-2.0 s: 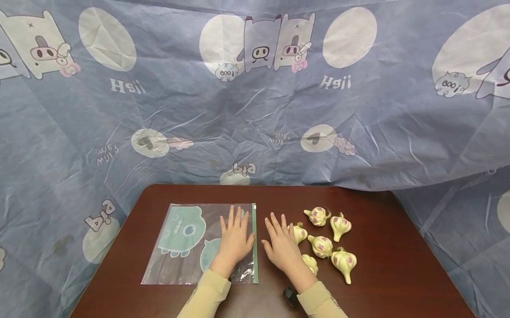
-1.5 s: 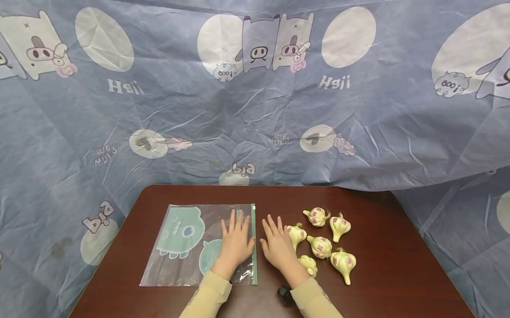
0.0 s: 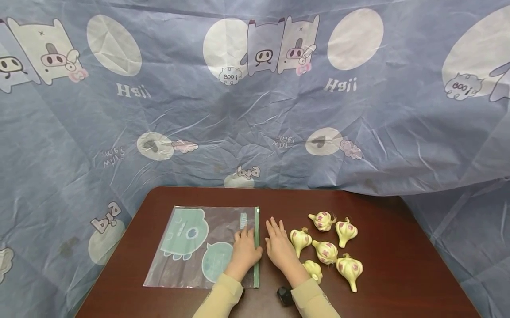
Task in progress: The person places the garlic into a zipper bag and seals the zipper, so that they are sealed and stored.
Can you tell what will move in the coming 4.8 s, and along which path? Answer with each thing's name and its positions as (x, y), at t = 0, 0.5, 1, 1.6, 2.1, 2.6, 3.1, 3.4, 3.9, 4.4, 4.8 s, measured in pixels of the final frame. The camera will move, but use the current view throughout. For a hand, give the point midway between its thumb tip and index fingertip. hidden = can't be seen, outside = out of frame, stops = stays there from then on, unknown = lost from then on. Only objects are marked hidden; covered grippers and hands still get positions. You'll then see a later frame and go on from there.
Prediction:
clear zipper bag with green cartoon print: (209, 246) (206, 245) (204, 245) (204, 245) (211, 243) (223, 241) (224, 241) (224, 241) (221, 245) (226, 246) (231, 245)
left hand: (262, 238) (253, 237) (249, 238) (251, 238) (238, 228) (224, 223) (235, 229) (244, 230) (244, 230) (248, 235) (251, 238)
right hand: (272, 230) (267, 227) (259, 229) (257, 233) (265, 229) (277, 233) (279, 232) (277, 227) (299, 221) (339, 230) (290, 232)

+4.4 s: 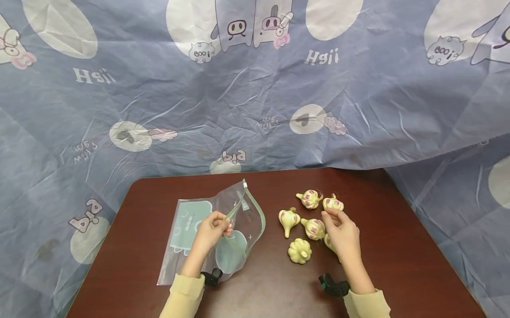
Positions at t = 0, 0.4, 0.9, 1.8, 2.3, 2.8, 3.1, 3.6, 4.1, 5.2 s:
purple-streaked garlic bulb: (332, 242) (332, 242) (332, 242) (337, 241) (338, 242) (344, 239) (344, 231) (314, 207) (266, 210) (256, 226)
left hand: (235, 222) (238, 225) (236, 223) (233, 222) (235, 223) (237, 223) (240, 223) (243, 224) stops
right hand: (324, 210) (277, 215) (334, 213) (341, 237) (341, 239) (347, 235) (346, 226) (316, 204) (268, 208) (260, 223)

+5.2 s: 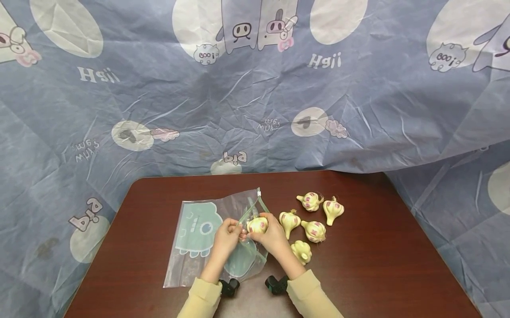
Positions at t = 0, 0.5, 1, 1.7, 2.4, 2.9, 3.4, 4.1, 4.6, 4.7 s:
right hand: (261, 225) (261, 228) (267, 222) (323, 208) (351, 209) (347, 209) (341, 208) (340, 210) (343, 210) (344, 209)

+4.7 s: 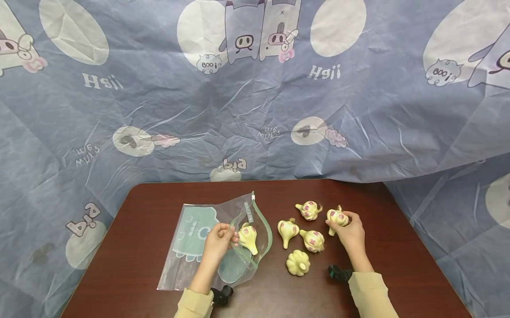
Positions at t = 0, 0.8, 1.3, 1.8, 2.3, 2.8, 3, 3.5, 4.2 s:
purple-streaked garlic bulb: (337, 218) (327, 207) (293, 215) (267, 231) (261, 238) (254, 240) stops
right hand: (343, 218) (332, 206) (297, 215) (271, 231) (265, 239) (258, 238) (258, 236) (269, 231) (315, 219)

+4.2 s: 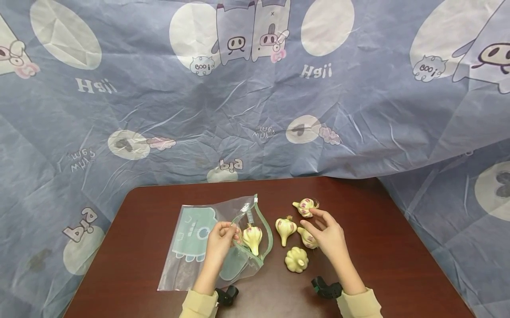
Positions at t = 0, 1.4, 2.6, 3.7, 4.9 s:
purple-streaked garlic bulb: (310, 238) (311, 236) (305, 217) (262, 235) (251, 242)
right hand: (311, 216) (316, 234) (311, 216) (265, 234) (266, 229)

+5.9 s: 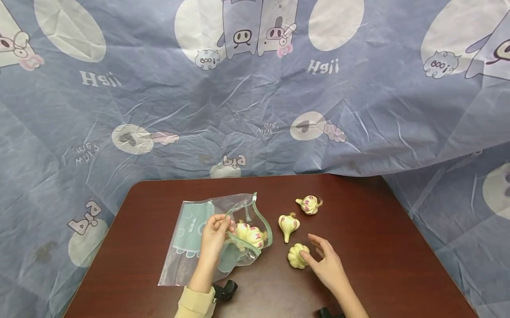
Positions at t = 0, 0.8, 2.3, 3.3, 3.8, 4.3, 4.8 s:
pale yellow garlic bulb: (299, 256) (299, 256) (272, 224) (248, 221) (242, 218) (242, 216) (230, 214)
right hand: (309, 243) (301, 256) (278, 223) (253, 219) (248, 225) (256, 219) (296, 212)

